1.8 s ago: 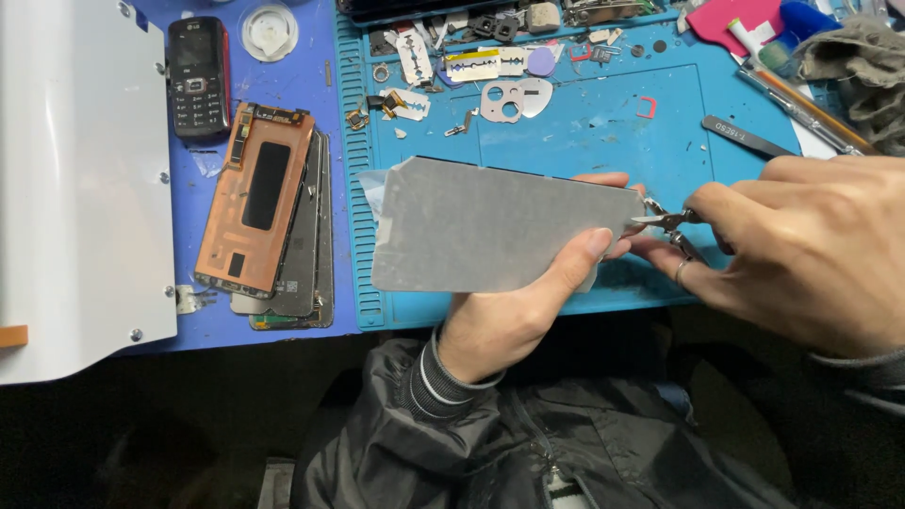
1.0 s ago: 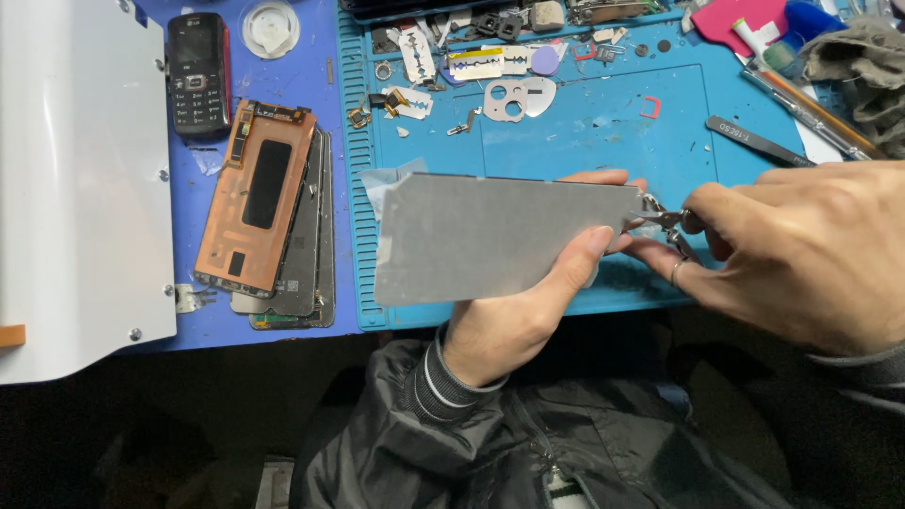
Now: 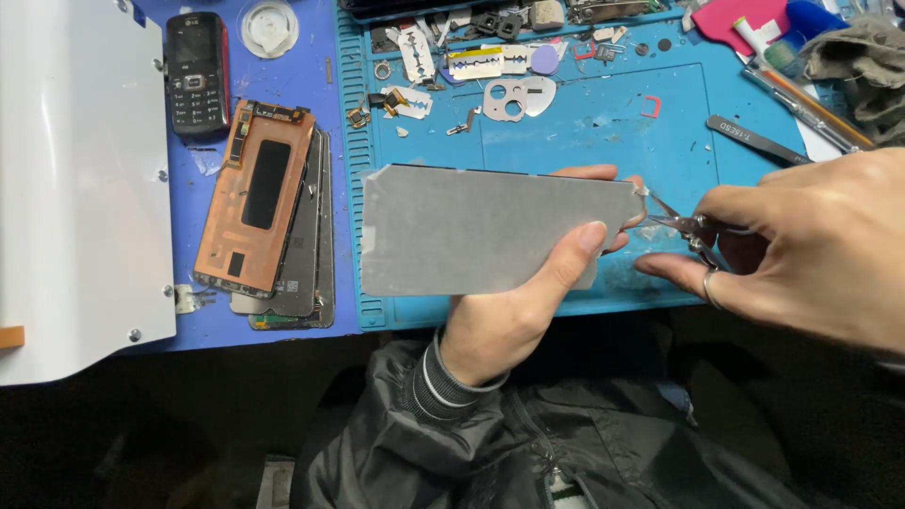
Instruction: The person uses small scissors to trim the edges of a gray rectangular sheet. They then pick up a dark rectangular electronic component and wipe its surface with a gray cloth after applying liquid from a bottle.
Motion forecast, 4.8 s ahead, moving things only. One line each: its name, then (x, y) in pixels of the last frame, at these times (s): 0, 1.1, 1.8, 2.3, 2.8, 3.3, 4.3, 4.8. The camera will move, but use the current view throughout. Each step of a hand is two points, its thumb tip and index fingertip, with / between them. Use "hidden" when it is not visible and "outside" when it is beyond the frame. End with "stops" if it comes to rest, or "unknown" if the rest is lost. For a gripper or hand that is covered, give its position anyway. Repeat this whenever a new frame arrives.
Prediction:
phone display panel with gray backing sheet: (495, 230) (515, 242) (512, 252) (505, 249) (501, 240) (493, 223) (501, 227) (507, 230)
small metal scissors: (684, 226) (673, 209) (657, 191) (661, 195) (702, 163) (775, 156) (758, 192) (734, 181)
left hand: (598, 226)/(617, 187) (622, 244)/(633, 189) (607, 227)/(609, 167) (607, 233)/(608, 180) (604, 241)/(604, 185) (591, 233)/(592, 157) (575, 222)/(586, 173) (583, 223)/(589, 172)
right hand: (649, 261)/(730, 251) (652, 229)/(722, 225) (638, 198)/(706, 200) (633, 207)/(712, 212) (658, 161)/(748, 187) (678, 204)/(655, 172) (697, 216)/(703, 219) (686, 207)/(717, 199)

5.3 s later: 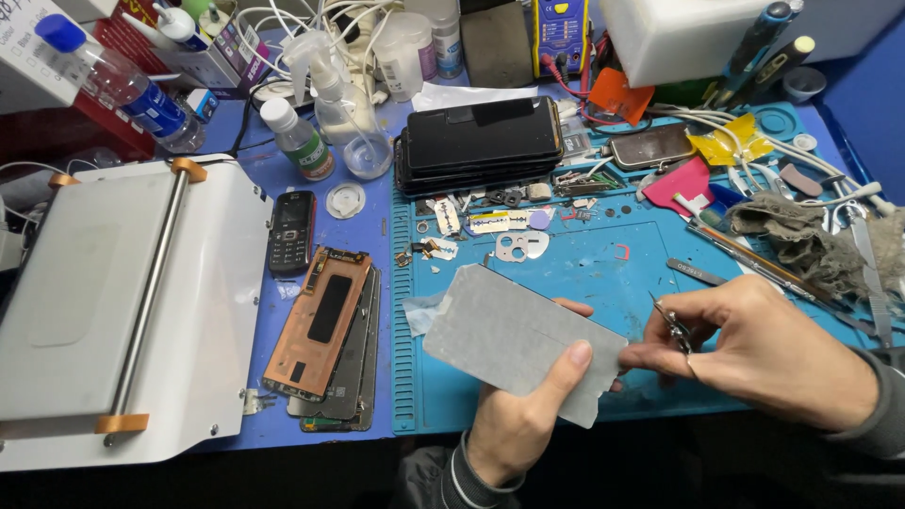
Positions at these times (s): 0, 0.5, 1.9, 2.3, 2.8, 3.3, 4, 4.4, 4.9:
phone display panel with gray backing sheet: (523, 344) (521, 344) (513, 339) (526, 344) (526, 345) (522, 346) (521, 348) (516, 344) (491, 330)
small metal scissors: (677, 331) (693, 318) (694, 324) (687, 328) (688, 327) (695, 321) (691, 321) (685, 322) (702, 304)
left hand: (588, 348)/(586, 314) (583, 347)/(582, 313) (561, 337)/(565, 308) (580, 348)/(580, 314) (579, 351)/(579, 316) (573, 348)/(574, 315) (582, 355)/(578, 318) (568, 348)/(568, 312) (544, 325)/(537, 289)
right hand: (627, 364)/(652, 371) (642, 342)/(675, 352) (632, 342)/(630, 363) (627, 351)/(629, 369) (626, 350)/(639, 367) (630, 344)/(632, 357) (627, 344)/(633, 361) (621, 348)/(633, 370) (635, 311)/(635, 327)

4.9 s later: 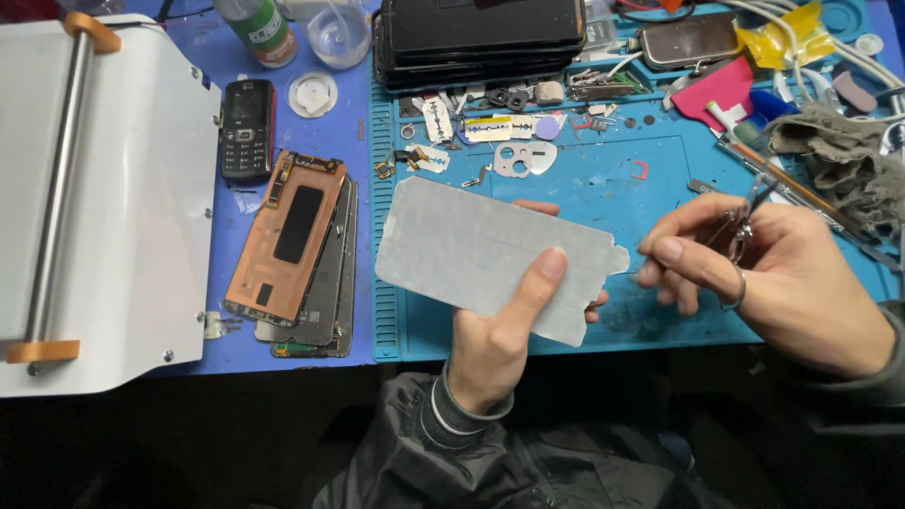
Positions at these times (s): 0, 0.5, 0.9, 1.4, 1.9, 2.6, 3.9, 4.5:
phone display panel with gray backing sheet: (495, 259) (501, 261) (497, 258) (504, 262) (533, 268) (539, 269) (533, 268) (506, 265)
small metal scissors: (741, 235) (718, 267) (717, 237) (719, 344) (727, 359) (711, 363) (700, 365) (702, 299)
left hand: (561, 256)/(551, 212) (574, 262)/(562, 218) (563, 254)/(549, 213) (580, 263)/(580, 220) (600, 287)/(613, 254) (595, 295)/(619, 275) (597, 301)/(616, 278) (570, 275)/(578, 248)
right hand: (659, 241)/(655, 259) (625, 277)/(632, 249) (638, 266)/(646, 251) (715, 430)/(656, 356) (730, 446)/(771, 436) (737, 447)/(771, 422) (720, 448)/(769, 426) (661, 274)/(723, 279)

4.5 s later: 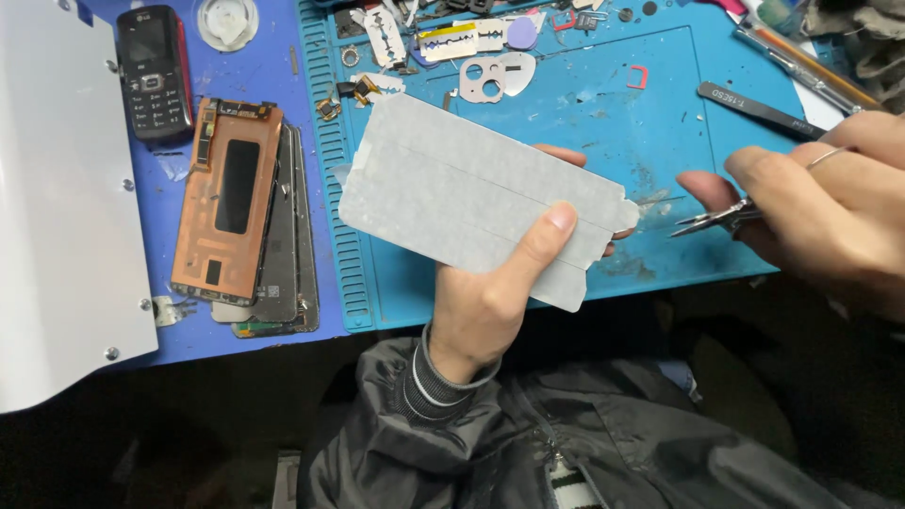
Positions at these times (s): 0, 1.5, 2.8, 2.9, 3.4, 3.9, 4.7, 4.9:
small metal scissors: (733, 215) (675, 216) (672, 219) (669, 220) (665, 223) (658, 226) (664, 225) (675, 223)
right hand: (683, 187)/(764, 187) (670, 229)/(680, 181) (707, 175)/(721, 171) (673, 173)/(732, 189) (640, 193)/(750, 209) (633, 195)/(707, 173) (637, 187)/(709, 170) (652, 201)/(705, 155)

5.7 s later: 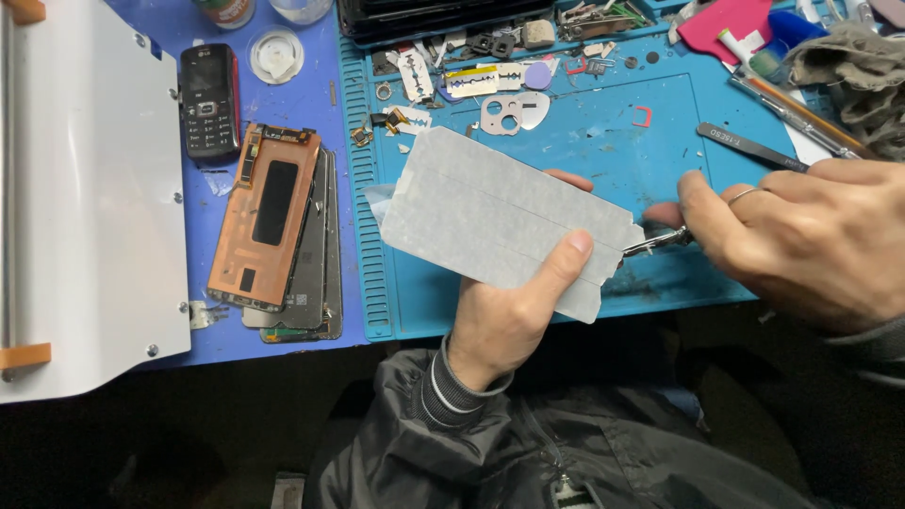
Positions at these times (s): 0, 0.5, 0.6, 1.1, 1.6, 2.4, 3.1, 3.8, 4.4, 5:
phone display panel with gray backing sheet: (506, 222) (510, 223) (509, 226) (510, 223) (519, 234) (523, 236) (620, 226) (613, 260) (598, 255) (598, 255)
small metal scissors: (669, 239) (674, 242) (675, 243) (744, 184) (703, 227) (745, 227) (830, 167) (730, 240) (635, 325) (751, 232)
left hand: (584, 236)/(579, 193) (589, 243)/(592, 199) (587, 244)/(590, 198) (578, 229)/(574, 180) (590, 242)/(583, 197) (599, 244)/(594, 197) (698, 378)/(660, 283) (635, 379)/(586, 361) (615, 328)/(612, 328) (526, 361)/(545, 358)
right hand: (644, 201)/(721, 204) (652, 203)/(712, 194) (664, 201)/(722, 202) (685, 201)/(670, 162) (622, 268)/(628, 248) (652, 266)/(643, 245) (706, 206)/(697, 204) (676, 253)/(687, 213) (663, 293)/(680, 312) (720, 266)/(736, 165)

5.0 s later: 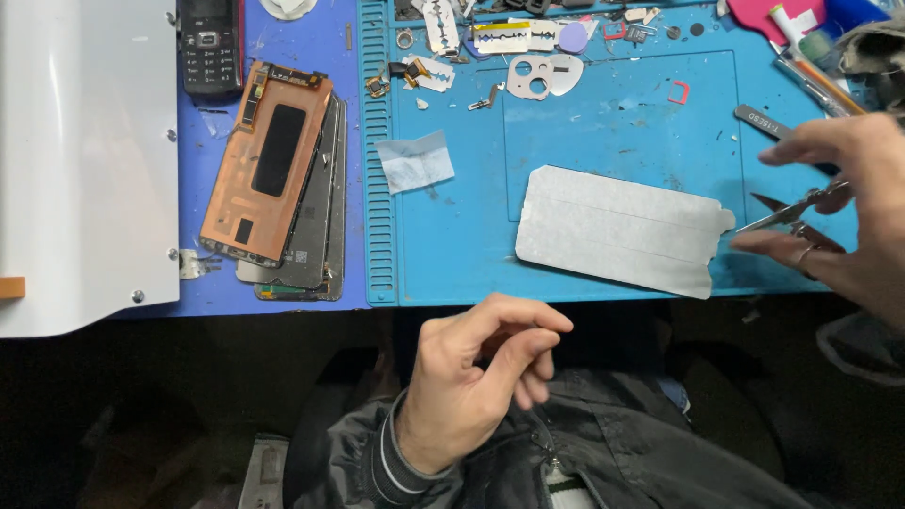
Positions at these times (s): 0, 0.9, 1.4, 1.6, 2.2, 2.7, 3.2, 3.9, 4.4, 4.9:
phone display panel with gray backing sheet: (619, 230) (619, 230) (619, 230) (619, 230) (626, 231) (636, 116) (636, 77) (660, 94) (633, 109) (586, 166)
small metal scissors: (795, 212) (882, 141) outside outside hidden hidden outside stops
left hand: (546, 328)/(565, 328) (295, 358)/(300, 344) (396, 356)/(397, 346) (516, 379)/(543, 369) (612, 286)/(619, 192) (589, 132)/(587, 107) (575, 117)/(592, 115) (605, 160)/(559, 232) (600, 167)/(600, 155) (544, 96)/(540, 144)
right hand: (746, 250)/(779, 143) (817, 200)/(876, 43) (860, 86)/outside (896, 5)/outside outside outside (679, 148)/(676, 96) (692, 164)/(703, 139) (680, 164)/(690, 136) (655, 196)/(645, 196)

